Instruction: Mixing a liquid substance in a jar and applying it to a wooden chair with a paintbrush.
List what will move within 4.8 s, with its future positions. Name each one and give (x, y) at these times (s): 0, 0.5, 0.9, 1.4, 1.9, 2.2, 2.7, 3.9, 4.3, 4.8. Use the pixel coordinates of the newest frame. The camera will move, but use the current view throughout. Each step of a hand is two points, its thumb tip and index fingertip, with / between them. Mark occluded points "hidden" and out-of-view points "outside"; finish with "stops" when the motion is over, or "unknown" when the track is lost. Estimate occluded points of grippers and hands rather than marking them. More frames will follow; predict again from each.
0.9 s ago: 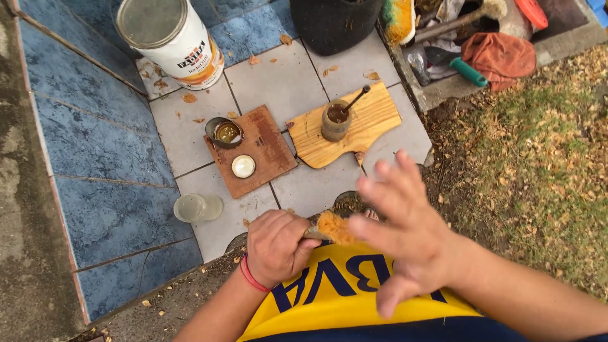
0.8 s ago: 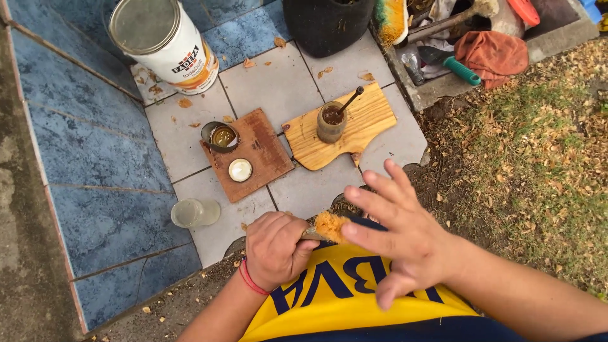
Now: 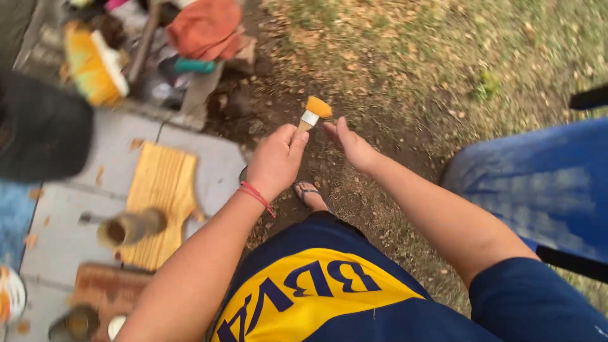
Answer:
paintbrush with orange bristles and wooden handle: (306, 124) (360, 43) (370, 18) (367, 10) (366, 13) (362, 2) (350, 30) (298, 1) outside (149, 1)
left hand: (304, 135)/(296, 146) (360, 45)/(351, 65) (370, 18)/(358, 37) (368, 13)/(358, 32) (365, 12)/(360, 35) (361, 8)/(349, 31) (350, 31)/(340, 51) (292, 55)/(308, 62) (187, 45)/(234, 54) (190, 28)/(218, 22)
right hand: (350, 115)/(324, 114) outside outside outside outside outside outside (292, 3)/(276, 21) outside outside

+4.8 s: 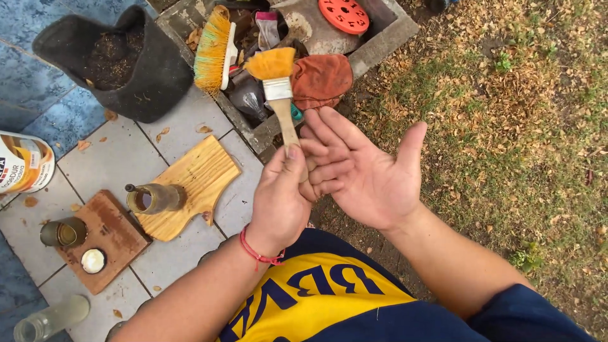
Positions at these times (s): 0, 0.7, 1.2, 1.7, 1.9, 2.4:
paintbrush with orange bristles and wooden handle: (284, 114) (306, 118) (210, 162) (203, 218) (203, 212) (298, 218)
left hand: (299, 149)/(323, 155) (305, 145)/(323, 125) (211, 191)/(230, 174) (194, 248)/(214, 252) (197, 248)/(206, 247) (180, 213)/(146, 188)
right hand: (427, 126)/(324, 115) (342, 183)/(287, 158) (293, 238)/(252, 243) (207, 242)/(203, 245) (204, 225)/(204, 234) (292, 229)/(288, 232)

